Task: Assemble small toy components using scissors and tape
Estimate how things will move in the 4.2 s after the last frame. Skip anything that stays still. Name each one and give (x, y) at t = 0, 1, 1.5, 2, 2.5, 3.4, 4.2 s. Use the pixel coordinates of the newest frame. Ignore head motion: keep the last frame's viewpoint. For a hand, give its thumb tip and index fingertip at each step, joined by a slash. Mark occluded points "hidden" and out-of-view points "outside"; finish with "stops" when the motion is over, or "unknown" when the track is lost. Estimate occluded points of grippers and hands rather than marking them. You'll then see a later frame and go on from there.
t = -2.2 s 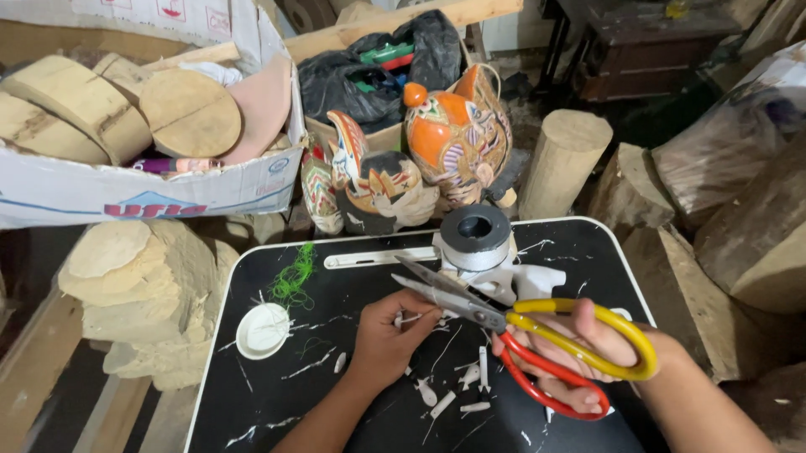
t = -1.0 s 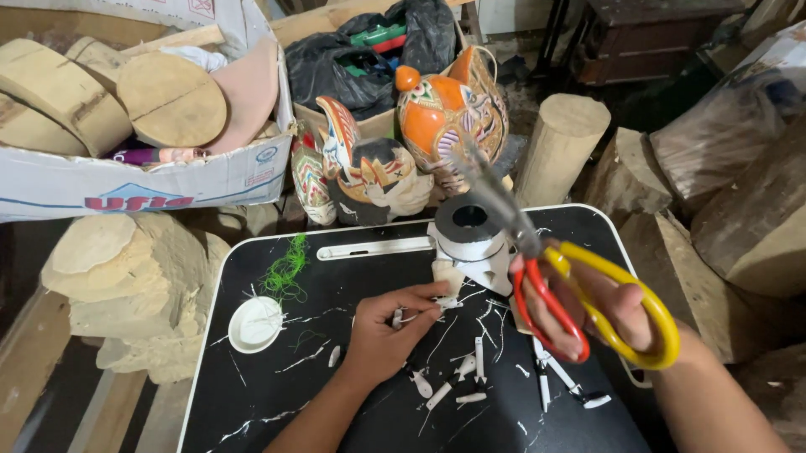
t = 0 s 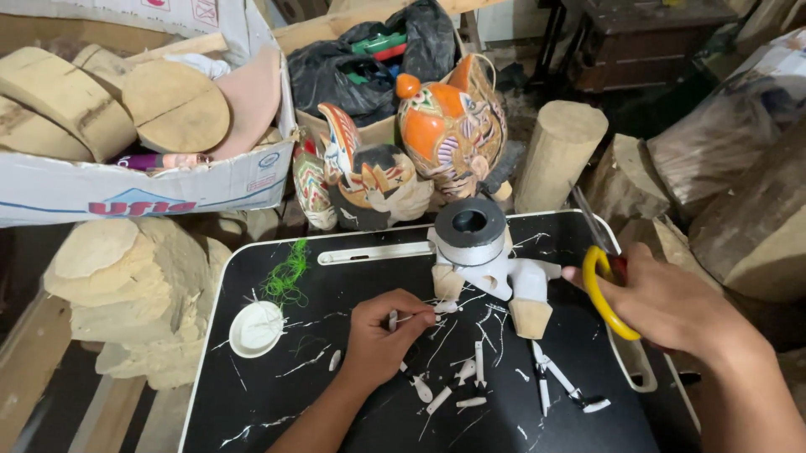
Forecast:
scissors with red and yellow handles: (606, 255) (599, 279) (587, 288) stops
gray spool of white string: (470, 230) (470, 230) (470, 230) (470, 230) (469, 230) (555, 243) (565, 249)
right hand: (564, 269)/(625, 297) (575, 326)/(624, 280) (571, 332)/(615, 320) (475, 321)/(461, 280) (493, 264)/(490, 211) (542, 262)/(563, 237) (547, 269)/(582, 235)

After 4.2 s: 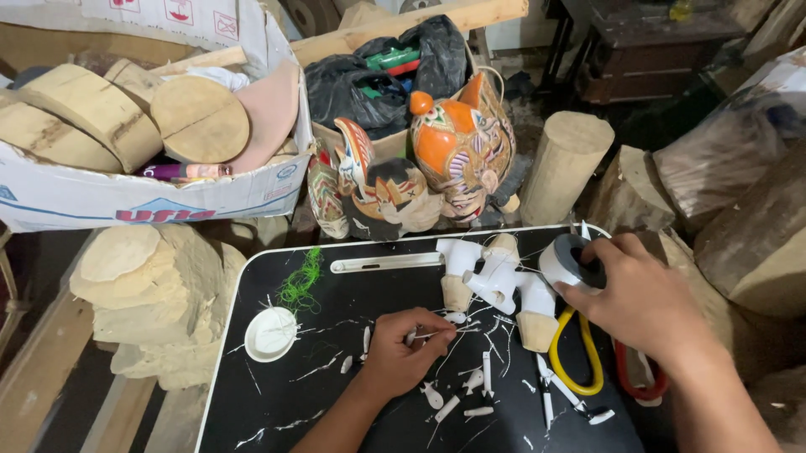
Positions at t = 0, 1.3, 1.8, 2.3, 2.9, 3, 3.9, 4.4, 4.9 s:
small white jointed toy limb with string: (441, 322) (438, 323) (444, 321) (457, 321) (445, 324) (451, 323) (449, 340) (448, 323) (444, 331)
left hand: (453, 333)/(452, 331) (450, 328)/(448, 322) (446, 320)/(446, 315) (449, 324)/(447, 323) (445, 323)/(447, 312) (455, 331)/(445, 315) (441, 349)/(452, 354) (438, 342)/(460, 317) (441, 325)/(445, 326)
right hand: (555, 284)/(590, 251) (465, 328)/(460, 317) (488, 317)/(483, 306) (493, 300)/(484, 310) (484, 310)/(476, 317) (481, 316)/(474, 325) (466, 327)/(462, 326) (454, 348)/(456, 341) (456, 341)/(455, 334)

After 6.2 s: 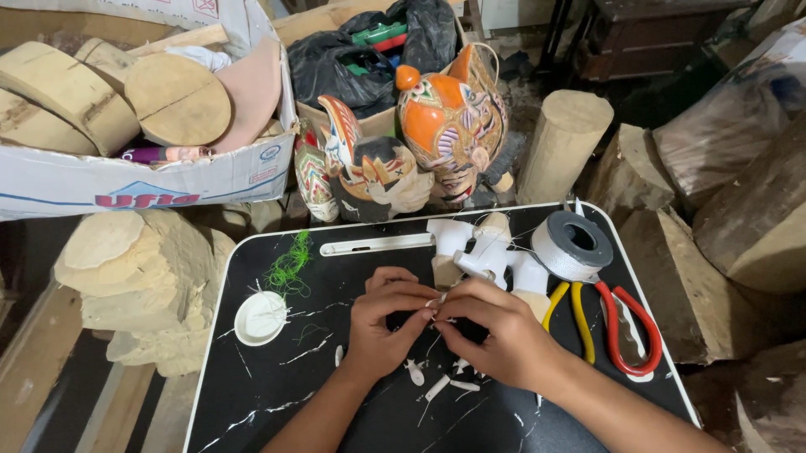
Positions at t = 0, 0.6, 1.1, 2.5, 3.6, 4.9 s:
left hand: (435, 305)/(438, 306) (434, 303)/(434, 303) (435, 306)/(435, 303) (435, 309)/(425, 304) (435, 307)/(415, 301) (439, 305)/(399, 270)
right hand: (438, 323)/(435, 316) (441, 319)/(440, 311) (439, 320)/(436, 310) (442, 312)/(437, 303) (444, 307)/(442, 302) (448, 299)/(436, 298)

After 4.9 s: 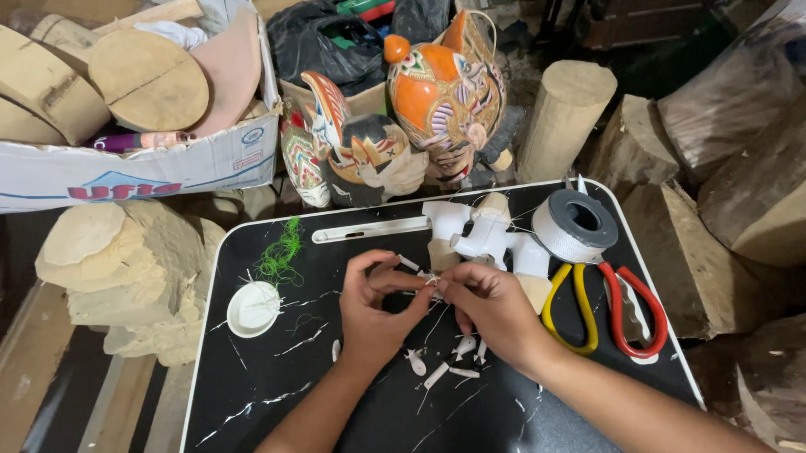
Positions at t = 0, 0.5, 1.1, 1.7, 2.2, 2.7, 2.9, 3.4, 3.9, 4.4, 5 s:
left hand: (436, 293)/(393, 257) (431, 288)/(392, 252) (429, 289)/(400, 258) (430, 288)/(407, 265) (430, 289)/(407, 272) (439, 303)/(413, 273) (444, 304)/(415, 270) (441, 299)/(413, 262) (441, 299)/(429, 262) (442, 303)/(432, 270) (439, 295)/(424, 273)

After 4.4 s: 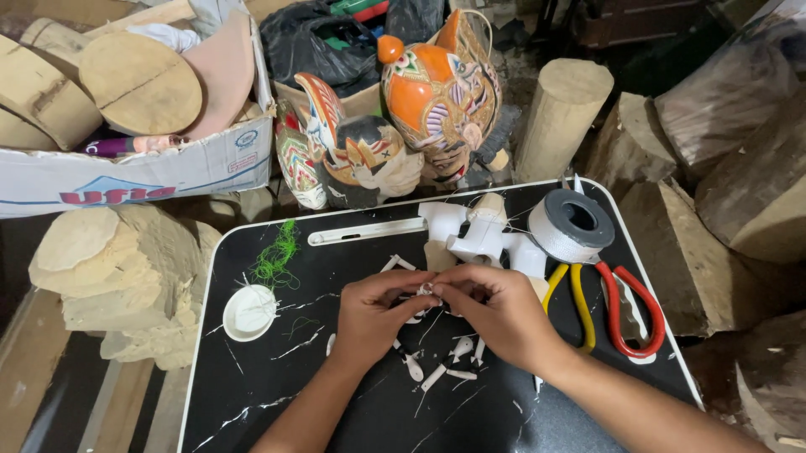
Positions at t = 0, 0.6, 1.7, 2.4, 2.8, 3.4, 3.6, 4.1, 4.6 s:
left hand: (440, 304)/(429, 271) (437, 296)/(421, 274) (437, 300)/(414, 267) (436, 302)/(407, 266) stops

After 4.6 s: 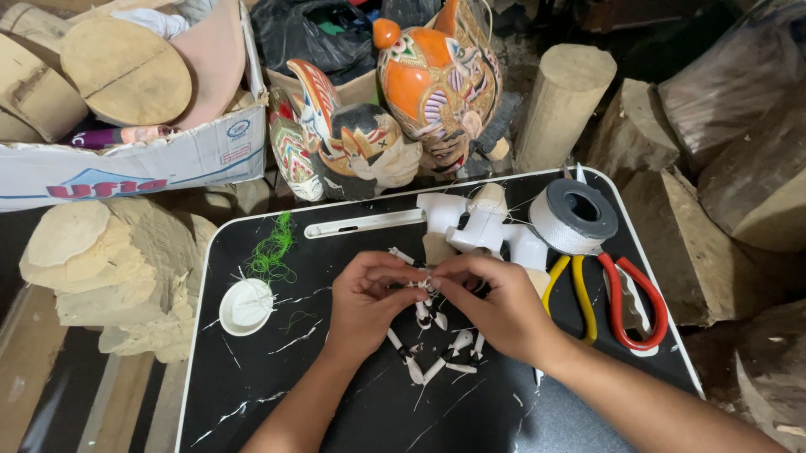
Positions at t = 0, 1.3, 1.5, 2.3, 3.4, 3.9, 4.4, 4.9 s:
right hand: (437, 283)/(433, 271) (436, 283)/(427, 271) (434, 280)/(426, 270) (433, 284)/(429, 271) (441, 271)/(438, 261) (445, 286)/(446, 240) (439, 284)/(430, 281) (443, 280)/(433, 273)

